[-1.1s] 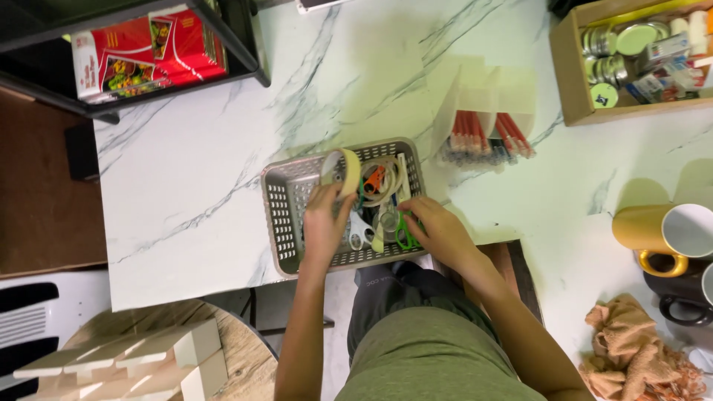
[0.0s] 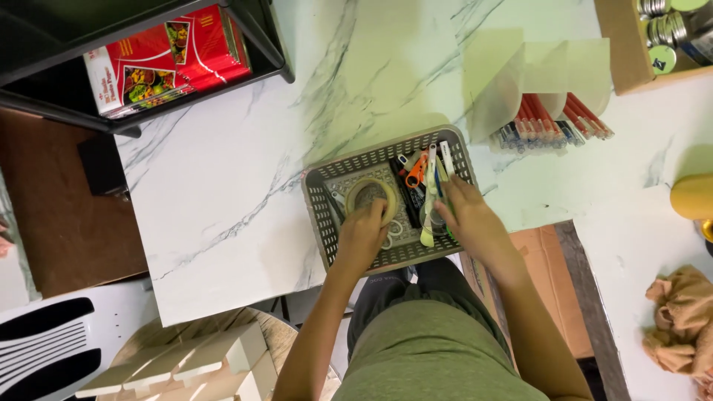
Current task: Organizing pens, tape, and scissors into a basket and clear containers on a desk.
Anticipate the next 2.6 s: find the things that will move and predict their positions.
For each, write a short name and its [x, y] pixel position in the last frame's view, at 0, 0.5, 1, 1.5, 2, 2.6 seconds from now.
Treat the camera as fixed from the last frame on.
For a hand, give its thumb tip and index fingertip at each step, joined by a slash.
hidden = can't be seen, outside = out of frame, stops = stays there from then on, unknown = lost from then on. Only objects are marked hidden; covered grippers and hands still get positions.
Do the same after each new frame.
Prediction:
green-handled scissors: [449, 223] [446, 223] [442, 223] [439, 223] [421, 235] [422, 232]
bunch of long white plastic tools: [431, 192] [411, 177] [418, 172] [430, 174] [420, 182] [415, 174]
left hand: [386, 225]/[383, 208] [390, 226]/[384, 211] [418, 218]/[420, 197] [426, 217]/[438, 204] [411, 222]/[410, 219] [417, 218]/[415, 212]
right hand: [439, 204]/[444, 182] [397, 236]/[406, 193] [422, 226]/[426, 193] [450, 221]/[444, 209] [432, 211]/[430, 189] [419, 210]/[423, 198]

